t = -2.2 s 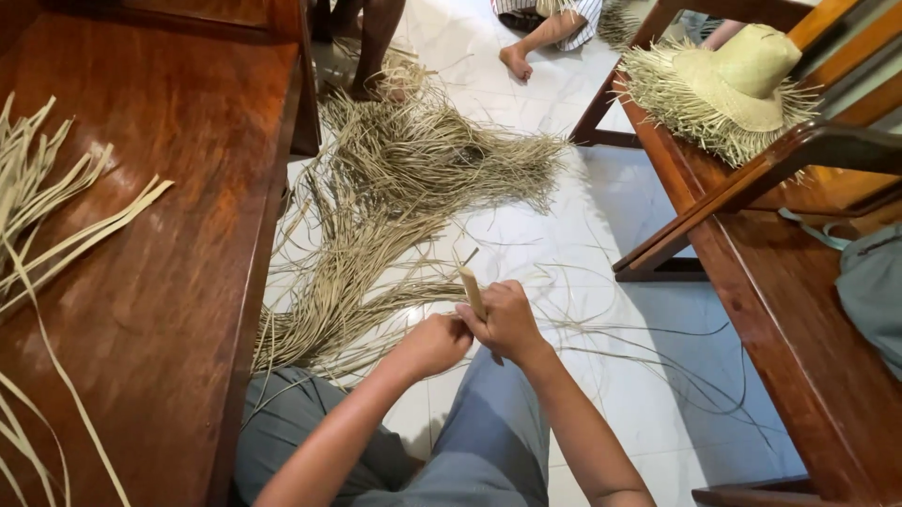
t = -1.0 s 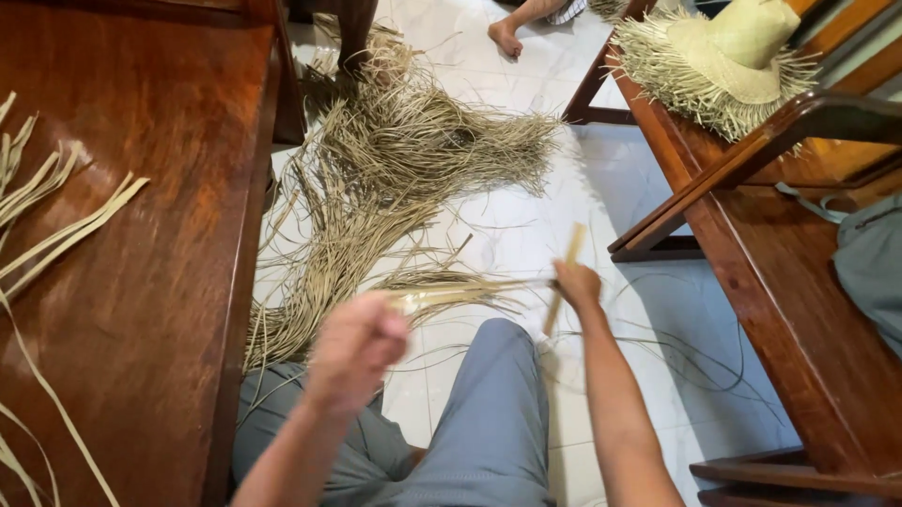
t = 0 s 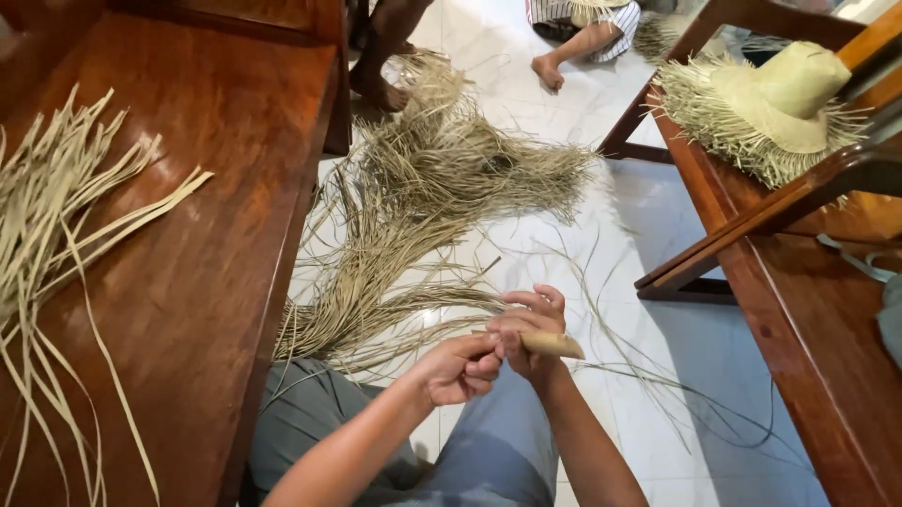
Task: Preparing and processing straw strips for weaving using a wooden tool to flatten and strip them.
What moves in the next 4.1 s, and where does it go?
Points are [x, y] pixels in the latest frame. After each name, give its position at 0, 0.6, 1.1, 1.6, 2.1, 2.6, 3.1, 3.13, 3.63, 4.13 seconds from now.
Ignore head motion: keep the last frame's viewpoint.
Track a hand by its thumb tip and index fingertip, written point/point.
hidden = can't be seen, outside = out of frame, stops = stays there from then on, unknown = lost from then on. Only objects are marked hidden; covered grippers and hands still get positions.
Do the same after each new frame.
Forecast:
flat wooden stick tool: [538, 342] [595, 283] [575, 292] [480, 282] [525, 254] [567, 276] [507, 251] [507, 253] [573, 293] hidden
small bunch of straw strips: [581, 363] [511, 279] [449, 269] [542, 312] [482, 267] [445, 254] [444, 264] [445, 265] [493, 275] [393, 191]
left hand: [495, 333]/[501, 345] [399, 276]/[412, 298] [414, 278]/[419, 283] [462, 299]/[455, 308] [434, 277]/[450, 305] [272, 220]/[286, 231] [495, 278]/[494, 285] [497, 277]/[496, 286] [420, 252]/[437, 283] [445, 243]/[429, 249]
right hand: [504, 326]/[489, 329] [588, 266]/[587, 288] [570, 278]/[567, 265] [458, 277]/[476, 293] [507, 239]/[523, 259] [557, 262]/[565, 277] [495, 244]/[509, 260] [493, 245]/[509, 259] [570, 285]/[577, 298] [621, 322]/[617, 316]

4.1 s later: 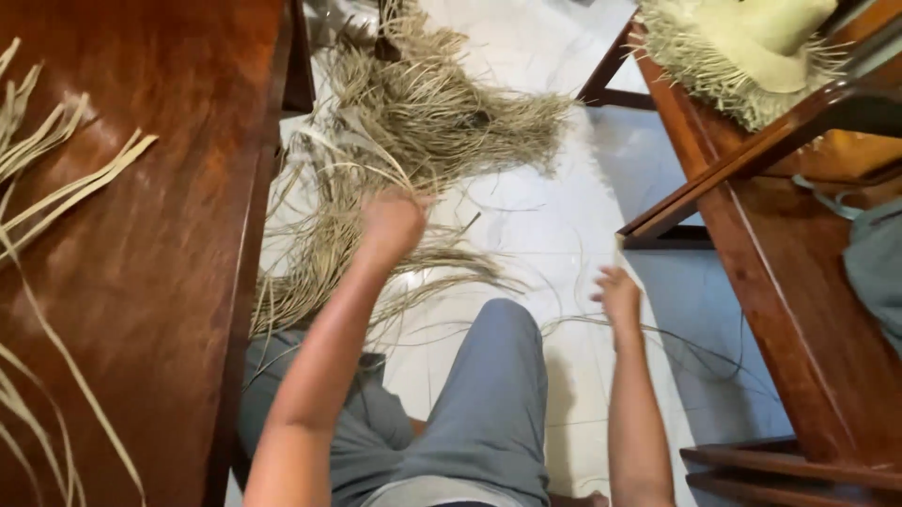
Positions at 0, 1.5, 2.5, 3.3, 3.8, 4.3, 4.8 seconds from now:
flat wooden stick tool: hidden hidden [630, 294] [610, 376] [689, 385] [478, 294] [495, 286]
small bunch of straw strips: [369, 162] [618, 299] [596, 277] [539, 365] [510, 436] stops
left hand: [427, 216]/[411, 223] [505, 331]/[512, 337] [508, 262]/[511, 267] [490, 367]/[505, 362] [417, 337]/[418, 320] [402, 318]/[403, 313] [385, 307]/[395, 302]
right hand: [606, 287]/[602, 281] [589, 366]/[589, 367] [651, 250]/[646, 255] [572, 377]/[569, 353] [629, 374]/[628, 340] [451, 294]/[450, 282] [463, 293]/[462, 286]

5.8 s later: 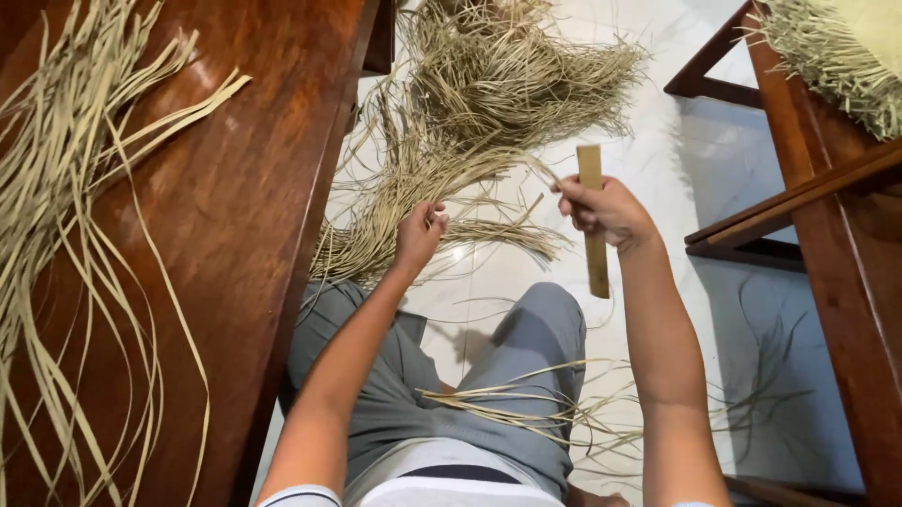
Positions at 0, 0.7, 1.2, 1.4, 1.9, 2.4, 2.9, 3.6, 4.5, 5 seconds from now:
flat wooden stick tool: [593, 220] [680, 213] [761, 207] [798, 204] [557, 216] [555, 218] [561, 234] [553, 236] [850, 211] [542, 206]
small bunch of straw strips: [500, 159] [682, 254] [879, 357] [772, 304] [540, 187] [537, 188] [530, 189] [522, 190] [805, 209] [513, 189]
left hand: [443, 220]/[443, 211] [375, 246]/[372, 253] [385, 278]/[372, 250] [411, 307]/[406, 272] [523, 198]/[529, 196] [514, 200]/[527, 203] [527, 208]/[527, 205] [515, 206]/[522, 221] [457, 240]/[453, 248] [517, 214]/[508, 224]

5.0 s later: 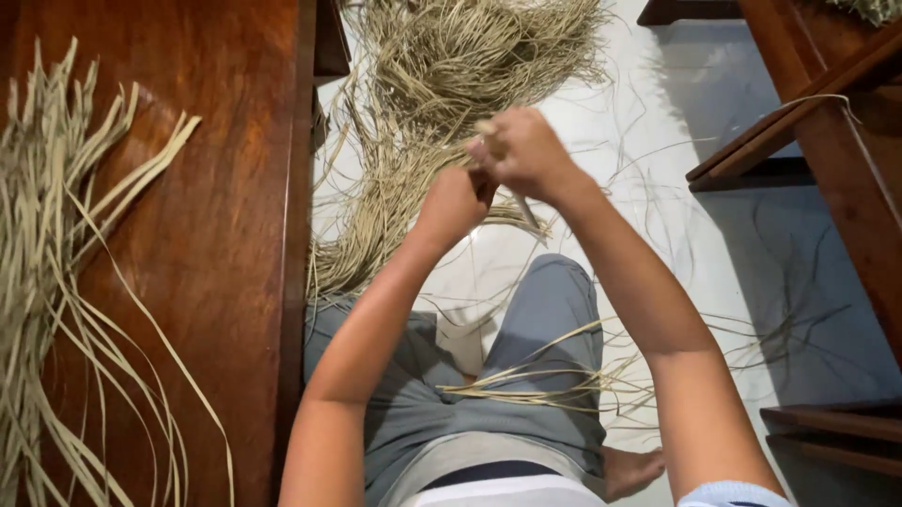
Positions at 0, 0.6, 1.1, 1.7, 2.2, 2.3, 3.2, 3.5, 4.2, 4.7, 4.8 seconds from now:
flat wooden stick tool: [509, 177] [500, 184] [535, 203] [545, 212] [554, 221] [550, 200] [541, 156] [567, 160] [705, 302] [561, 194] [541, 194]
small bunch of straw strips: [476, 166] [482, 196] [516, 215] [441, 159] [513, 191] [517, 171] [509, 122] [542, 168] [523, 209] [533, 186] [516, 162]
left hand: [487, 191]/[481, 202] [494, 210]/[489, 217] [513, 229]/[520, 244] [355, 212]/[369, 234] [495, 206]/[498, 206] [497, 188]/[503, 178] [525, 159]/[526, 177] [532, 186]/[543, 207] [262, 124]/[282, 133] [522, 197]/[523, 201] [513, 196]/[511, 202]
right hand: [476, 147]/[498, 154] [475, 176]/[507, 195] [520, 168]/[540, 191] [641, 204]/[641, 205] [549, 177]/[557, 183] [539, 159]/[551, 176] [517, 121]/[551, 144] [555, 109]/[568, 145] [714, 253]/[727, 274] [546, 158]/[536, 140] [514, 157]/[543, 173]

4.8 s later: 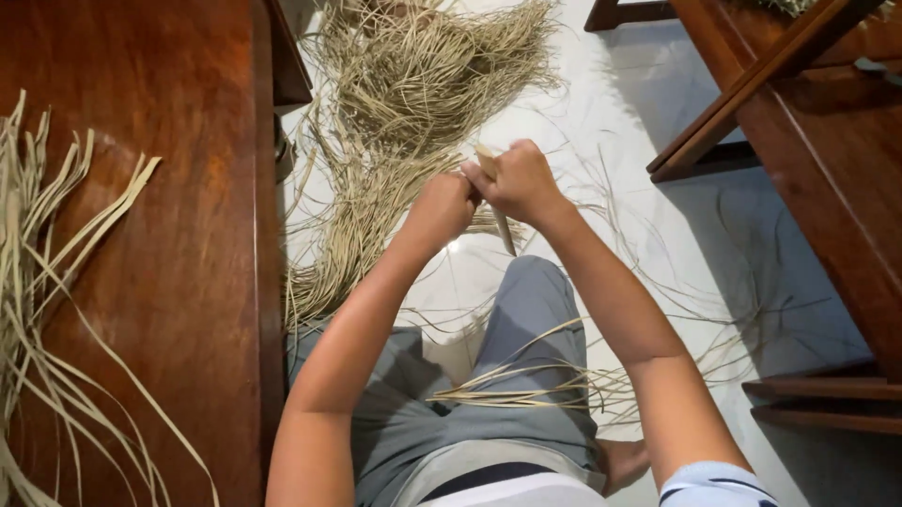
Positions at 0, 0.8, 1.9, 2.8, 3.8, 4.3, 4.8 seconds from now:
flat wooden stick tool: [496, 200] [617, 228] [464, 183] [654, 242] [473, 200] [637, 216] [534, 150]
small bunch of straw strips: [469, 172] [464, 180] [440, 168] [414, 176] [456, 187] [441, 171] [454, 146]
left hand: [471, 204]/[470, 210] [311, 164]/[312, 172] [445, 183]/[438, 196] [154, 138]/[147, 167] [452, 200]/[451, 215] [231, 162]/[231, 167] [429, 156]/[429, 146]
right hand: [466, 167]/[497, 180] [626, 189]/[635, 210] [435, 153]/[466, 172] [668, 200]/[680, 226] [451, 164]/[480, 185] [649, 190]/[658, 204] [530, 106]/[517, 96]

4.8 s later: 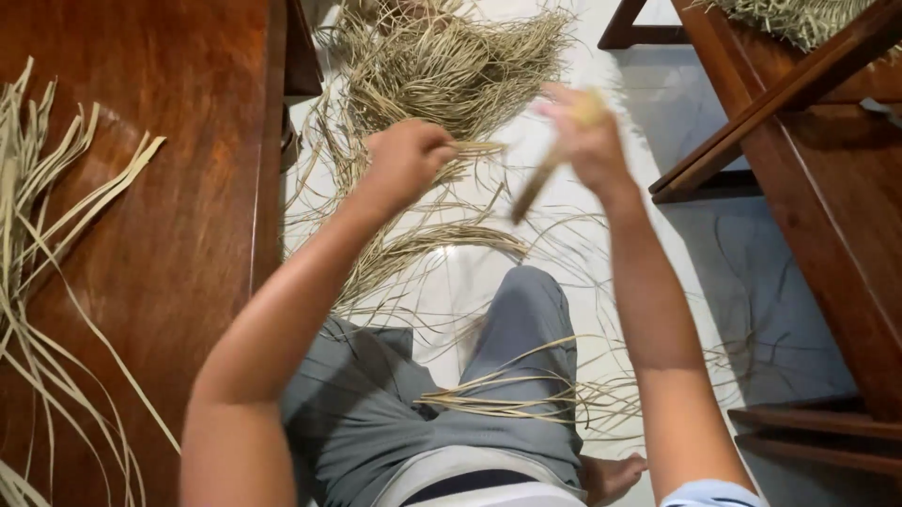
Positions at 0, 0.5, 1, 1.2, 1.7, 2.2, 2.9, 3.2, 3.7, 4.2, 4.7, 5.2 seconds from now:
flat wooden stick tool: [554, 159] [485, 180] [625, 212] [667, 256] [582, 284] [499, 182] [488, 163] [570, 152] [694, 226] [485, 158] [488, 148] [669, 193]
small bunch of straw strips: [472, 149] [465, 160] [492, 190] [474, 194] [424, 142] [459, 189] [470, 201] [496, 200] [472, 186] [459, 170] [470, 191] [479, 197]
left hand: [446, 157]/[446, 147] [466, 173]/[457, 181] [357, 198]/[355, 208] [250, 170]/[259, 166] [370, 156]/[375, 166] [447, 209]/[440, 206] [461, 218]/[456, 228] [430, 241]/[428, 249] [207, 137]/[200, 147] [455, 188]/[449, 193] [462, 212]/[446, 225] [292, 205]/[301, 214]
right hand: [553, 115]/[541, 104] [462, 138]/[489, 167] [636, 180]/[637, 186] [688, 218]/[693, 236] [594, 243]/[582, 257] [479, 192]/[468, 171] [473, 170]/[494, 195] [562, 151]/[570, 169] [691, 218]/[693, 239] [459, 164]/[467, 177] [468, 159]/[492, 189] [657, 189]/[664, 211]

